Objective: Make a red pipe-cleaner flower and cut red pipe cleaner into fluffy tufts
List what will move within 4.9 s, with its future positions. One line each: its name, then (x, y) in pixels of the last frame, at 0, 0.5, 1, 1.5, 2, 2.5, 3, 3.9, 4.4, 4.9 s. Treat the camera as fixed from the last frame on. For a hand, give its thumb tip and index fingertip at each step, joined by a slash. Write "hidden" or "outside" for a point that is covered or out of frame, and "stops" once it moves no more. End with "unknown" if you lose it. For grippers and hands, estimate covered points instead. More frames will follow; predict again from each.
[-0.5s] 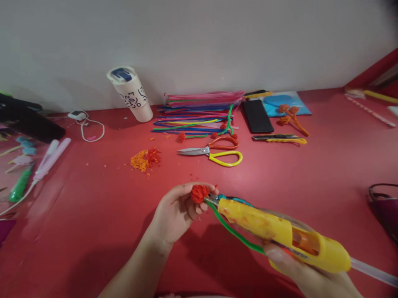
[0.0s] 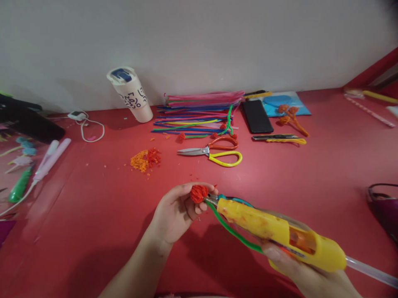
red pipe-cleaner flower with green stem: (199, 194) (193, 189) (201, 197) (209, 205) (214, 204) (213, 203) (211, 201) (213, 197) stops
yellow hot glue gun: (282, 233) (296, 205) (244, 178) (251, 175) stops
left hand: (194, 187)/(211, 188) (188, 183)/(202, 182) (194, 190)/(210, 191) (204, 196)/(222, 202) (206, 196)/(215, 195) (207, 194)/(214, 200) (207, 194)/(213, 197) (214, 199)/(209, 185) (217, 202)/(212, 187) (218, 202)/(212, 188)
right hand: (259, 240)/(257, 221) (270, 210)/(270, 204) (243, 186)/(258, 196) (234, 200)/(229, 204) (232, 205)/(230, 213) (227, 200)/(225, 210) (224, 202)/(221, 209) (226, 197)/(225, 199) stops

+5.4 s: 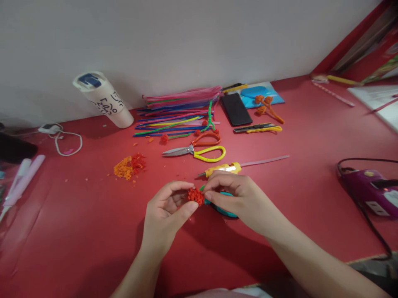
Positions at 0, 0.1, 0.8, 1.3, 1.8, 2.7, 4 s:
red pipe-cleaner flower with green stem: (196, 197) (196, 197) (196, 197) (190, 197) (197, 194) (223, 187) (211, 162)
left hand: (197, 201)/(191, 188) (197, 201)/(191, 188) (195, 200)/(191, 187) (185, 195)/(188, 186) (189, 186)/(197, 187) (225, 195)/(225, 167) (221, 174)/(217, 146)
right hand: (207, 193)/(207, 198) (208, 193)/(207, 198) (207, 192)/(207, 198) (213, 187)/(212, 190) (209, 207)/(215, 219) (247, 182)/(243, 187) (232, 158)/(232, 174)

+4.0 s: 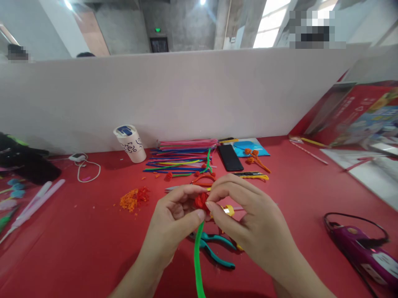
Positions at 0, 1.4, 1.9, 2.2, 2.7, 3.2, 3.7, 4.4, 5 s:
left hand: (207, 211)/(206, 192) (203, 210)/(204, 192) (204, 211)/(204, 193) (202, 210)/(204, 193) (191, 215)/(200, 196) (192, 214)/(201, 195) (190, 220)/(194, 192) (202, 207)/(202, 191) (202, 207)/(202, 189)
right hand: (214, 201)/(212, 211) (214, 205)/(211, 210) (214, 205)/(211, 210) (213, 204)/(210, 208) (221, 196)/(217, 201) (220, 198)/(214, 200) (220, 197)/(216, 201) (215, 204)/(207, 204) (214, 203)/(207, 206)

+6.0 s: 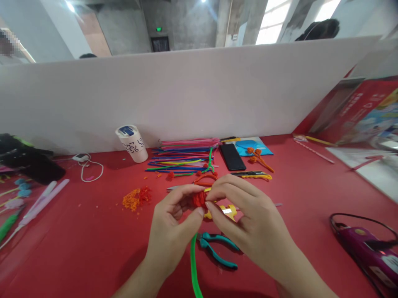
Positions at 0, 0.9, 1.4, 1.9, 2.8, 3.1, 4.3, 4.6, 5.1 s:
red pipe-cleaner flower with green stem: (199, 199) (198, 199) (209, 215) (205, 250) (174, 231) (177, 234) stops
teal-handled pliers: (206, 240) (206, 240) (206, 240) (206, 240) (224, 243) (229, 241) (221, 252) stops
right hand: (214, 206)/(211, 211) (217, 197)/(213, 197) (220, 228)/(207, 213) (226, 256)/(214, 235) (230, 250)/(225, 246) (231, 260)/(232, 278) (222, 265)/(220, 271) (224, 270)/(218, 273) (223, 270)/(220, 275)

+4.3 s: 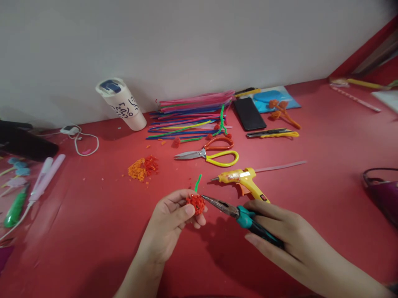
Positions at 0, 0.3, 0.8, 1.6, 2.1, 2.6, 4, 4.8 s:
red pipe-cleaner flower with green stem: (195, 204) (195, 205) (195, 206) (196, 208) (196, 207) (188, 196) (231, 233) (218, 193)
teal-handled pliers: (246, 218) (246, 218) (246, 219) (248, 219) (249, 218) (248, 207) (226, 210) (226, 210)
left hand: (195, 207)/(197, 198) (194, 207)/(197, 198) (198, 209)/(197, 199) (195, 210)/(198, 200) (193, 206)/(198, 198) (184, 198)/(190, 188) (224, 234)/(225, 223) (225, 200)/(220, 210)
right hand: (249, 230)/(244, 234) (252, 235)/(243, 236) (250, 235)/(245, 238) (253, 234)/(249, 238) (253, 225)/(249, 224) (251, 224)/(247, 224) (234, 224)/(231, 230) (233, 225)/(237, 238)

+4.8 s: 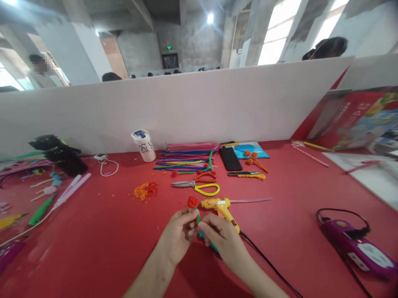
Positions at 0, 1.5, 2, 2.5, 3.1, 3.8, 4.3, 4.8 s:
red pipe-cleaner flower with green stem: (193, 203) (158, 170) (174, 168) (177, 173) (174, 173) (171, 170) (170, 169) (180, 174)
red pipe-cleaner flower with green stem: (174, 173) (174, 173) (178, 171) (185, 169) (183, 163) (185, 158) (174, 162) (178, 165)
left hand: (197, 209)/(193, 215) (166, 176)/(165, 180) (175, 172)/(176, 169) (180, 174)/(179, 171) (179, 173)/(177, 169) (178, 172)/(176, 170) (177, 171)/(176, 171) (177, 174)/(177, 176)
right hand: (198, 223)/(201, 236) (194, 200)/(190, 200) (177, 173)/(178, 169) (188, 171)/(185, 172) (188, 168)/(185, 169) (185, 168)/(185, 170) (179, 173)/(180, 174) (175, 174)/(176, 171)

